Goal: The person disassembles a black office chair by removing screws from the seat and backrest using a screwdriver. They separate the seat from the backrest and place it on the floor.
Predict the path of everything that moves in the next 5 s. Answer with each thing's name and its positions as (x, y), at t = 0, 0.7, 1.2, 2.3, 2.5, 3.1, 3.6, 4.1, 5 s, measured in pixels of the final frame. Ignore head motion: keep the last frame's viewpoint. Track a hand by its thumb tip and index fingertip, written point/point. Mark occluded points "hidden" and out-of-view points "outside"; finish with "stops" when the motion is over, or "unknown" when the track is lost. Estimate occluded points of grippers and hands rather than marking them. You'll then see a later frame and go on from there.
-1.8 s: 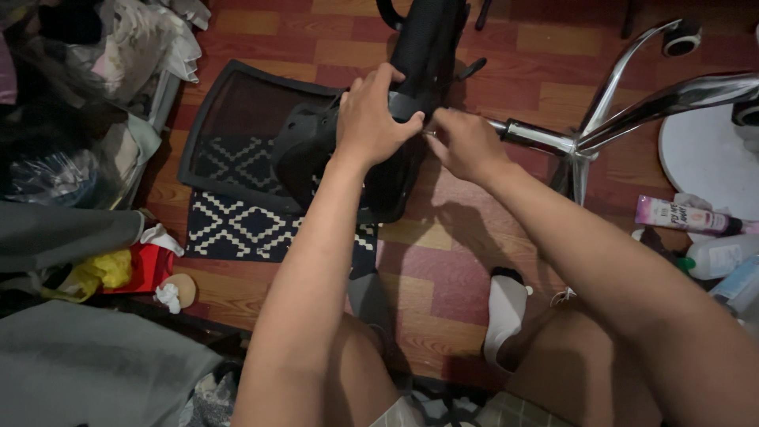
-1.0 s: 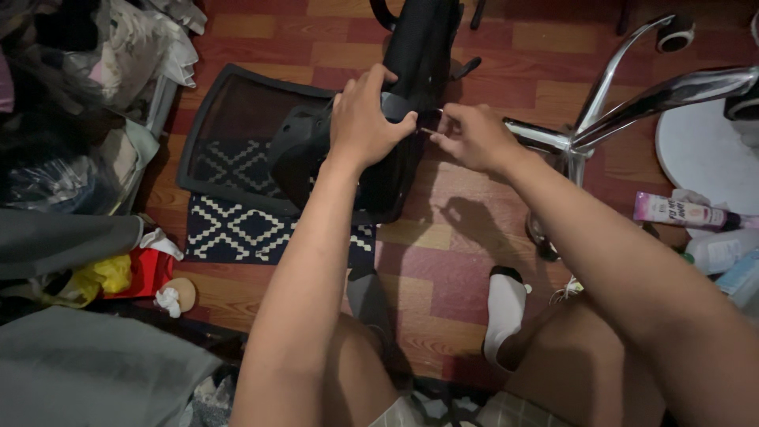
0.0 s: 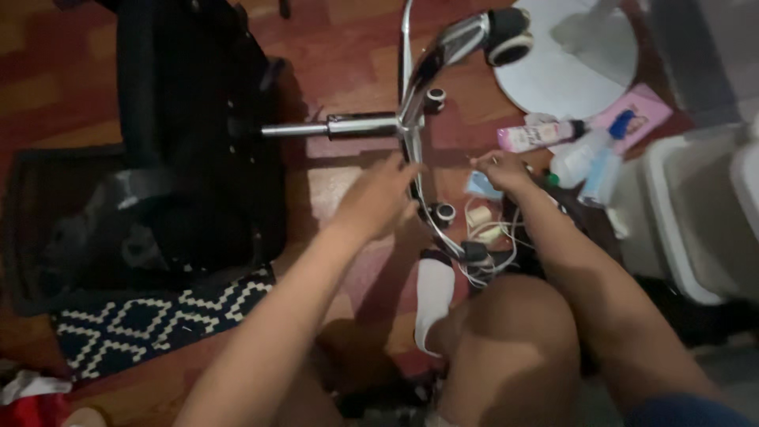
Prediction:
small metal hex key screwdriver: (484, 160) (415, 154) (344, 147) (285, 229) (283, 232) (280, 232) (282, 232) (280, 233) (287, 231)
left hand: (412, 208)/(419, 167) (408, 184)/(416, 149) (278, 171)/(270, 144) (223, 237)/(175, 209) (219, 238)/(180, 206) (220, 238)/(185, 208) (220, 238)/(183, 206) (220, 238)/(192, 211) (221, 238)/(182, 203)
right hand: (472, 161)/(477, 166) (480, 151)/(469, 158) (337, 140)/(339, 144) (297, 229)/(294, 227) (293, 233)/(290, 232) (294, 230)/(287, 233) (293, 238)/(293, 237) (297, 239)/(298, 236) (295, 227)/(285, 242)

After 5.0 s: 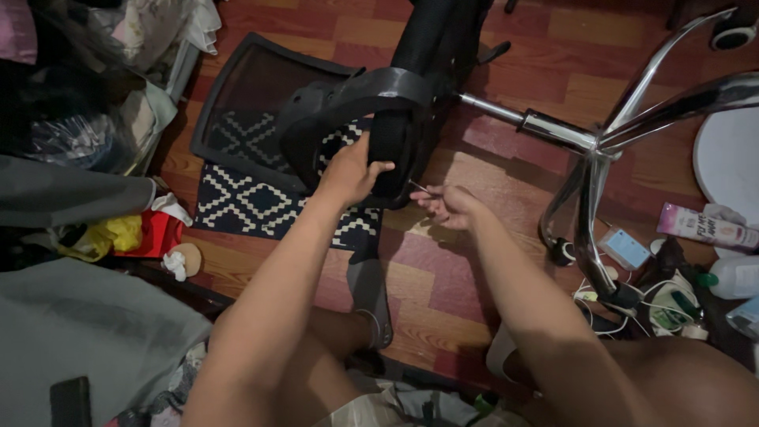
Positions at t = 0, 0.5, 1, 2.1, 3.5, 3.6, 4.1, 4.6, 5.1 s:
left hand: (390, 165)/(371, 120) (388, 165)/(373, 124) (388, 165)/(371, 124) (389, 165)/(370, 126) stops
right hand: (430, 187)/(414, 197) (428, 191)/(418, 205) (432, 192)/(429, 186) (436, 184)/(439, 197) (432, 188)/(428, 201) (430, 189)/(430, 201) (433, 188)/(428, 185) (437, 181)/(427, 195) (437, 184)/(436, 195)

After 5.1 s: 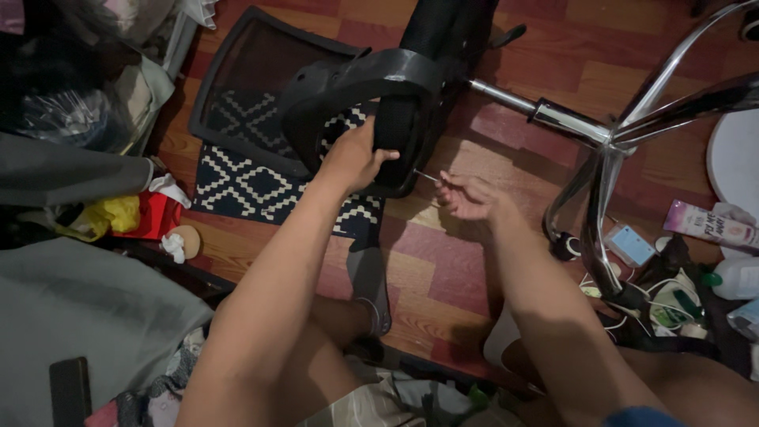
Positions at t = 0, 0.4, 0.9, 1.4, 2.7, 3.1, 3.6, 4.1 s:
right hand: (442, 173)/(441, 184) (433, 187)/(441, 189) (441, 167)/(434, 184) (438, 174)/(437, 188) (450, 182)/(441, 180) (439, 181)/(444, 176) (446, 165)/(439, 180) (437, 179)/(433, 185)

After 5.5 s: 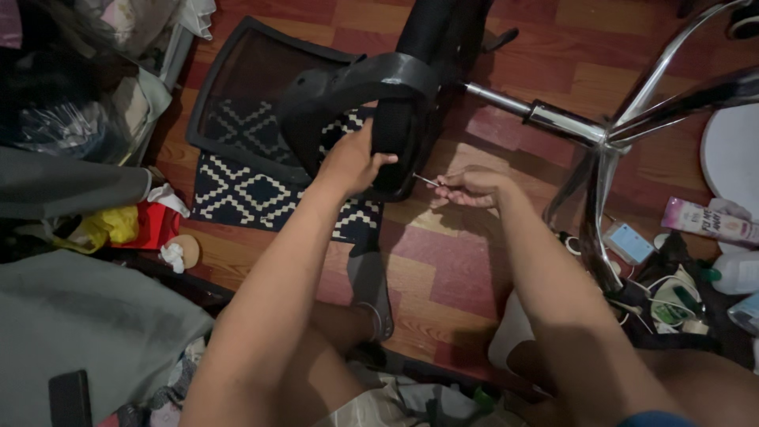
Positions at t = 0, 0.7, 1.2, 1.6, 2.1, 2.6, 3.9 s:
right hand: (443, 177)/(436, 188) (435, 191)/(447, 191) (433, 187)/(438, 190) (439, 180)/(436, 185) stops

